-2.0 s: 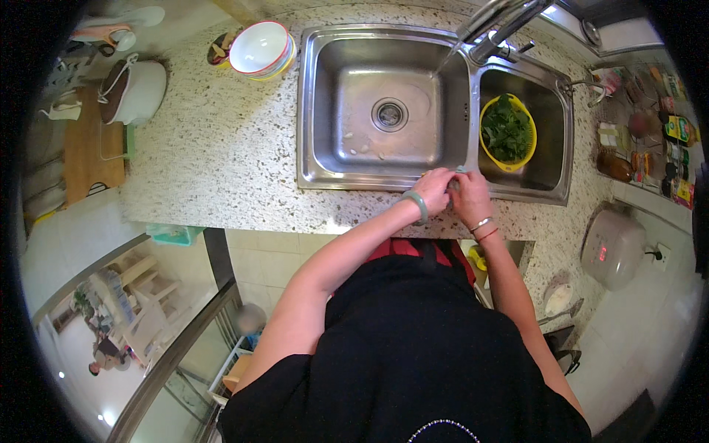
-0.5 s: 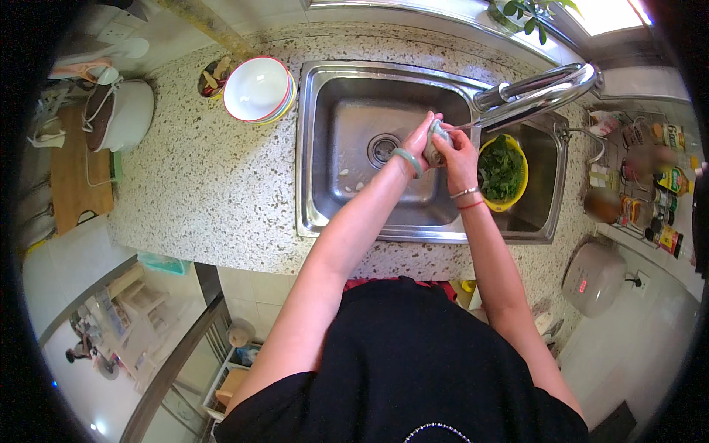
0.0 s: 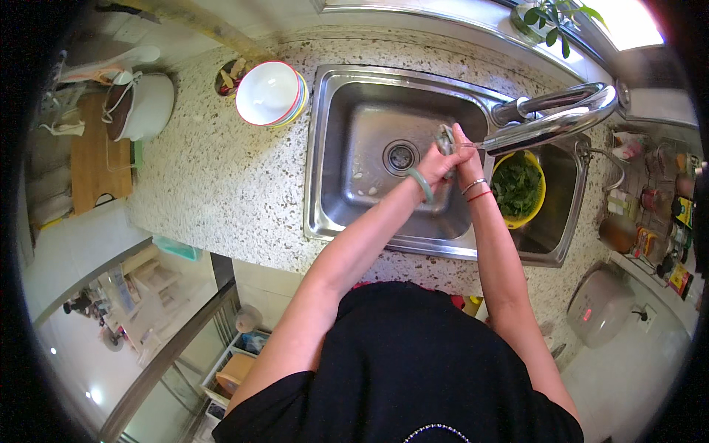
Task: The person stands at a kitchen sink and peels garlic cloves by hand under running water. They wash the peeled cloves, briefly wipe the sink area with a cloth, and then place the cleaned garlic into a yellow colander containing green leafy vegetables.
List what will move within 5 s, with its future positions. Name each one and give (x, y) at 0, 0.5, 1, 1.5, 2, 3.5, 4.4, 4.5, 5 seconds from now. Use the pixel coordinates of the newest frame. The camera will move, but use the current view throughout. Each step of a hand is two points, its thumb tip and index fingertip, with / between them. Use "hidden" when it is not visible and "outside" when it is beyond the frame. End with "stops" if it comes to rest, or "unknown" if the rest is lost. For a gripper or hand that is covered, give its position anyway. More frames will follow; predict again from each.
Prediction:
light blue dishcloth: (445, 142) (445, 162) (443, 148) (449, 150) hidden (434, 206) (471, 219) (470, 212) (486, 139)
left hand: (471, 152)/(463, 148) (462, 157)/(461, 163) (453, 169)/(445, 163) (462, 165)/(444, 168) (455, 165)/(447, 164) (379, 167)/(388, 169) (467, 218)/(456, 212) (469, 214)/(457, 207) (470, 144)/(463, 144)
right hand: (459, 127)/(441, 132) (451, 135)/(435, 123) (443, 133)/(441, 120) (448, 127)/(433, 118) (444, 110)/(445, 132) (497, 213)/(490, 219) (464, 237)/(476, 222) (467, 233)/(477, 217) (478, 165)/(486, 146)

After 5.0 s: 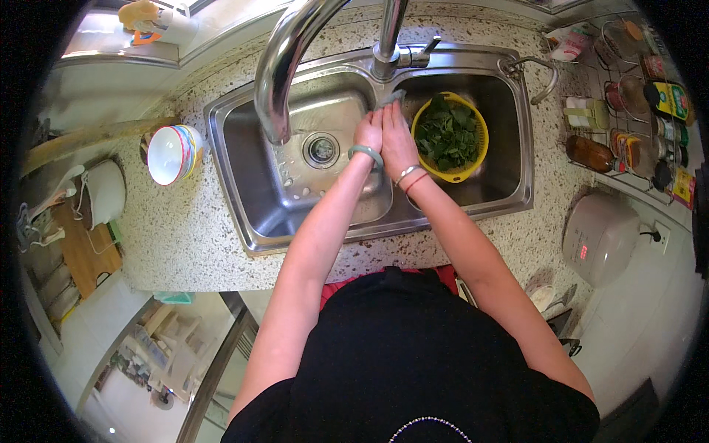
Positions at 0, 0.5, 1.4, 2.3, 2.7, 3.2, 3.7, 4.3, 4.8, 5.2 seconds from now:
light blue dishcloth: (391, 100) (385, 117) (482, 198) (319, 224) (261, 229) (243, 195) (231, 157) (312, 70) (356, 51) (263, 77)
left hand: (378, 110)/(377, 113) (380, 126)/(380, 129) (463, 225)/(473, 207) (315, 250)/(311, 233) (270, 261)/(257, 239) (245, 224)/(240, 200) (234, 178)/(229, 158) (297, 81)/(305, 65) (338, 66)/(349, 48) (258, 97)/(258, 75)
right hand: (385, 130)/(387, 107) (391, 148)/(390, 125) (477, 220)/(483, 212) (319, 255)/(323, 239) (278, 266)/(267, 246) (259, 238)/(248, 219) (240, 196)/(229, 179) (290, 108)/(305, 78) (318, 82)/(340, 64) (255, 118)/(263, 100)

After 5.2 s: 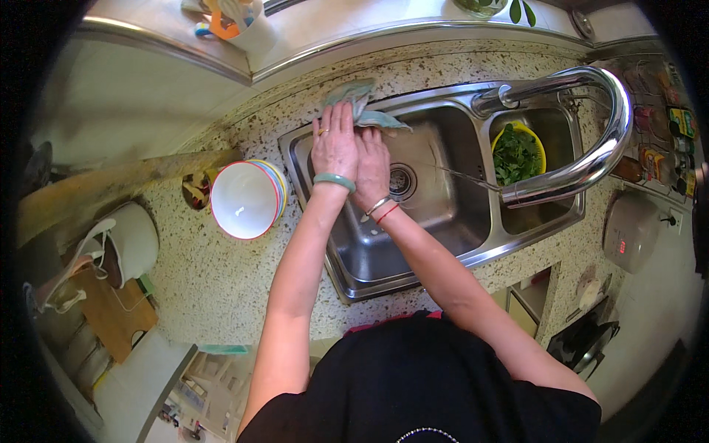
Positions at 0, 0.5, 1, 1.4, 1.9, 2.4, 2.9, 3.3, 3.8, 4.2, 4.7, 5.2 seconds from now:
light blue dishcloth: (357, 105) (312, 131) (323, 196) (354, 284) (409, 298) (522, 259) (521, 204) (508, 131) (573, 104) (547, 98) (514, 138) (508, 259)
left hand: (351, 128)/(349, 102) (317, 154)/(306, 142) (336, 200)/(327, 199) (356, 268)/(349, 265) (395, 276)/(388, 271) (488, 237)/(482, 222) (486, 199)/(480, 188) (477, 133)/(465, 122) (538, 122)/(534, 105) (506, 153)/(494, 131) (480, 144)/(459, 132) (484, 224)/(463, 205)
right hand: (350, 153)/(356, 132) (308, 187)/(303, 160) (330, 235)/(328, 218) (359, 293)/(353, 283) (406, 280)/(406, 277) (501, 247)/(505, 240) (486, 204)/(486, 199) (474, 138)/(473, 132) (539, 112)/(537, 99) (502, 122)/(508, 102) (476, 157)/(473, 141) (493, 239)/(487, 236)

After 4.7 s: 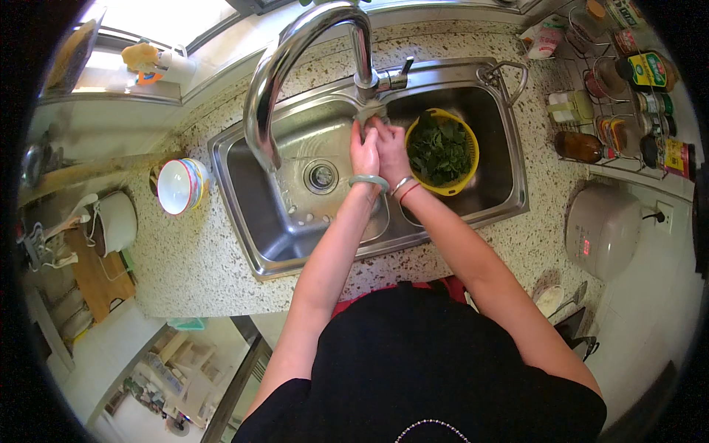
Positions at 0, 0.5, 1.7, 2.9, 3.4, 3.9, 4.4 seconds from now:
light blue dishcloth: (371, 115) (378, 221) (394, 231) stops
handful of garlic cloves: (304, 217) (304, 217) (306, 217) (326, 192) (335, 166) hidden hidden
left hand: (374, 131)/(361, 123) (389, 214)/(369, 194) (306, 206)/(303, 198) (330, 187)/(333, 189) (351, 153)/(361, 152) (317, 192)/(324, 193) (318, 193)/(322, 191)
right hand: (374, 145)/(370, 130) (398, 229)/(391, 226) (320, 158)/(316, 159) (333, 192)/(334, 192) (344, 166)/(345, 161) (332, 182)/(333, 182) (333, 183)/(337, 185)

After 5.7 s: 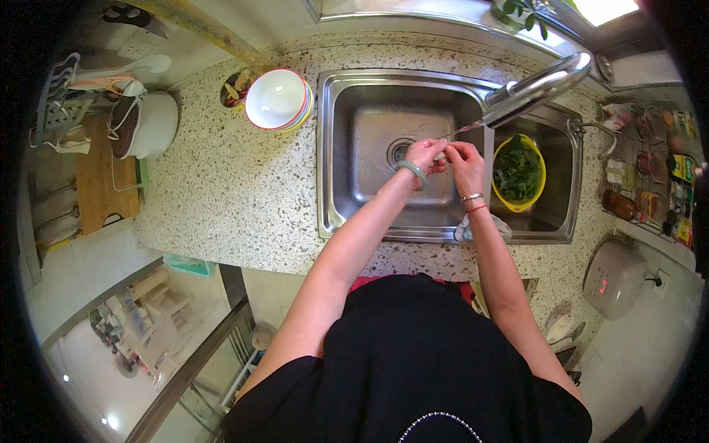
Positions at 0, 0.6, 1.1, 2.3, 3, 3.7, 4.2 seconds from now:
handful of garlic cloves: (440, 156) (434, 142) (440, 133) (424, 126) (427, 132) (436, 144) (439, 144)
left hand: (442, 140)/(443, 144) (440, 123)/(448, 120) (448, 117)/(451, 109) (423, 109)/(433, 106) (424, 114)/(437, 112) (433, 130)/(439, 128) (438, 132)/(443, 131)
right hand: (448, 147)/(448, 146) (480, 136)/(463, 128) (499, 140)/(477, 133) (494, 130)/(481, 125) (486, 131)/(477, 124) (447, 149)/(449, 141) (446, 148)/(449, 144)

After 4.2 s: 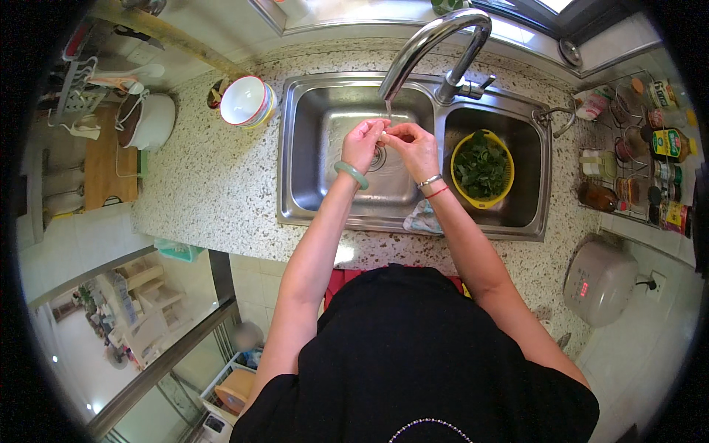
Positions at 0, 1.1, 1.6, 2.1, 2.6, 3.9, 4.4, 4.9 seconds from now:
handful of garlic cloves: (381, 134) (368, 138) (373, 140) (372, 142) (371, 150) (353, 154) (384, 124) (383, 129)
left hand: (381, 123)/(388, 122) (364, 126)/(375, 125) (368, 127)/(371, 130) (372, 131)/(371, 133) (374, 138)/(370, 138) (354, 135)/(360, 131) (385, 106)/(392, 104) (381, 109)/(394, 110)
right hand: (386, 136)/(391, 133) (385, 135)/(384, 132) (387, 138)/(387, 135) (384, 141)/(385, 139) (378, 148)/(383, 147) (381, 139)/(384, 134) (394, 119)/(398, 112) (418, 114)/(415, 106)

